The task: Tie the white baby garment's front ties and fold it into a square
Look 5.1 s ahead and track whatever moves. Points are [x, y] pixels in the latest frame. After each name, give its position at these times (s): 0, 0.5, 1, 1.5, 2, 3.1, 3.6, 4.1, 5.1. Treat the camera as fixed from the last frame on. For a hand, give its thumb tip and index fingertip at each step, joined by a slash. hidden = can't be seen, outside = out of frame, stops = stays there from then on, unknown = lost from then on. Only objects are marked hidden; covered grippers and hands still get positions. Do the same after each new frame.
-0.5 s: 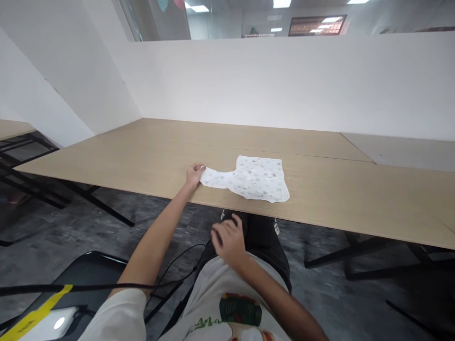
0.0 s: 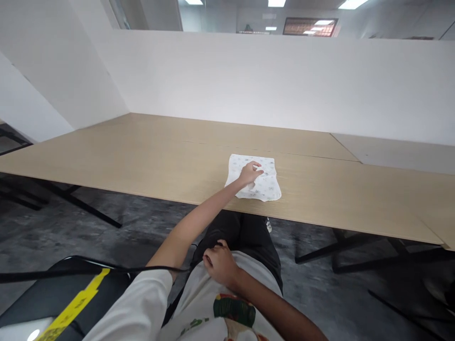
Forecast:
white patterned baby garment: [253, 178] [254, 177] [253, 178] [252, 193] [250, 183] [252, 183] stops
left hand: [262, 172]/[261, 167] [261, 188]/[264, 182] [227, 187]/[235, 186] [222, 190]/[231, 186] [228, 167]/[227, 156] [228, 166]/[230, 161] [228, 164]/[229, 160] [229, 169]/[231, 162] [230, 168]/[231, 164]
right hand: [204, 259]/[206, 263] [208, 256]/[208, 260] [283, 195]/[275, 190] [287, 202]/[284, 197] [276, 176]/[276, 173] [277, 175]/[277, 175] [278, 174]/[279, 171] stops

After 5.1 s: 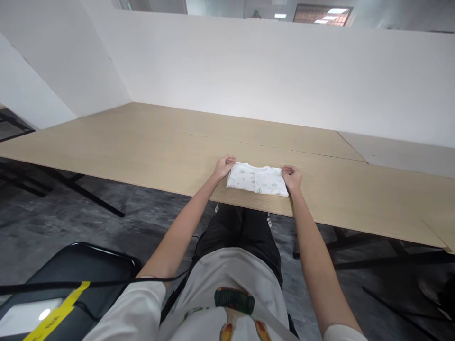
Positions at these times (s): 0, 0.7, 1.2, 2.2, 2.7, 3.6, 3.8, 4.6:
white patterned baby garment: [257, 179] [257, 180] [257, 180] [258, 180] [253, 190] [258, 180] stops
left hand: [234, 163]/[235, 159] [231, 158]/[235, 163] [237, 163]/[237, 166] [236, 147]/[231, 146] [212, 167]/[209, 165] [251, 158]/[254, 159] [256, 162]/[257, 161] [254, 162]/[255, 164]
right hand: [282, 171]/[283, 168] [283, 169]/[280, 169] [279, 172]/[279, 170] [290, 157]/[303, 162] [300, 182]/[306, 180] [277, 160]/[274, 161] [260, 161]/[257, 162] [261, 163]/[258, 164]

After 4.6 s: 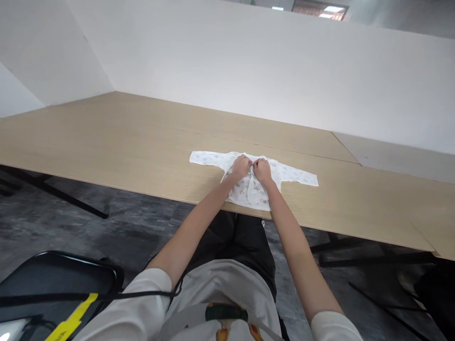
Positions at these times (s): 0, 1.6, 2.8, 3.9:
left hand: [249, 163]/[250, 165] [248, 162]/[251, 163] [247, 174]/[250, 174] [250, 184]/[254, 173]
right hand: [256, 164]/[253, 165] [258, 164]/[257, 158] [254, 174]/[255, 175] [252, 186]/[257, 186]

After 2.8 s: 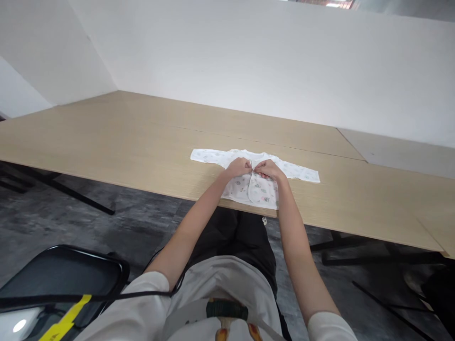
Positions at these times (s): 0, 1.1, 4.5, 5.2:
left hand: [249, 171]/[251, 171] [252, 181]/[256, 171] unknown
right hand: [256, 172]/[256, 173] [254, 184]/[258, 184] [259, 163]/[258, 166] [259, 162]/[257, 163]

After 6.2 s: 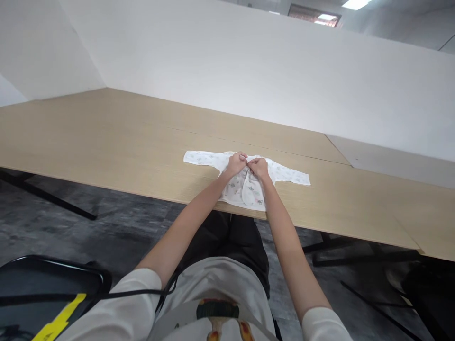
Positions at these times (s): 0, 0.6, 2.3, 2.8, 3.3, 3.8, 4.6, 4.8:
left hand: [243, 162]/[246, 158] [246, 160]/[248, 161] [246, 161]/[248, 163] [236, 170]/[243, 172] [247, 175]/[248, 172] [246, 175]/[247, 175] [246, 172]/[247, 172] [245, 171]/[248, 170]

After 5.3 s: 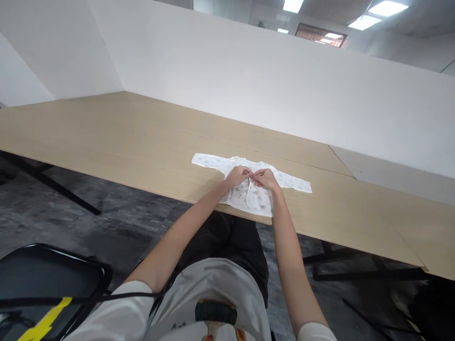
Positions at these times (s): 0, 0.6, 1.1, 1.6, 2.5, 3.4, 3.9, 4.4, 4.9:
left hand: [253, 174]/[253, 176] [245, 176]/[248, 178] [249, 188]/[253, 187] [250, 186]/[253, 186] [252, 186]/[251, 182] [253, 187]/[255, 181] [251, 188]/[256, 182] [253, 188]/[257, 183] [251, 187]/[252, 180]
right hand: [251, 177]/[254, 178] [253, 177]/[258, 180] [252, 186]/[257, 190] stops

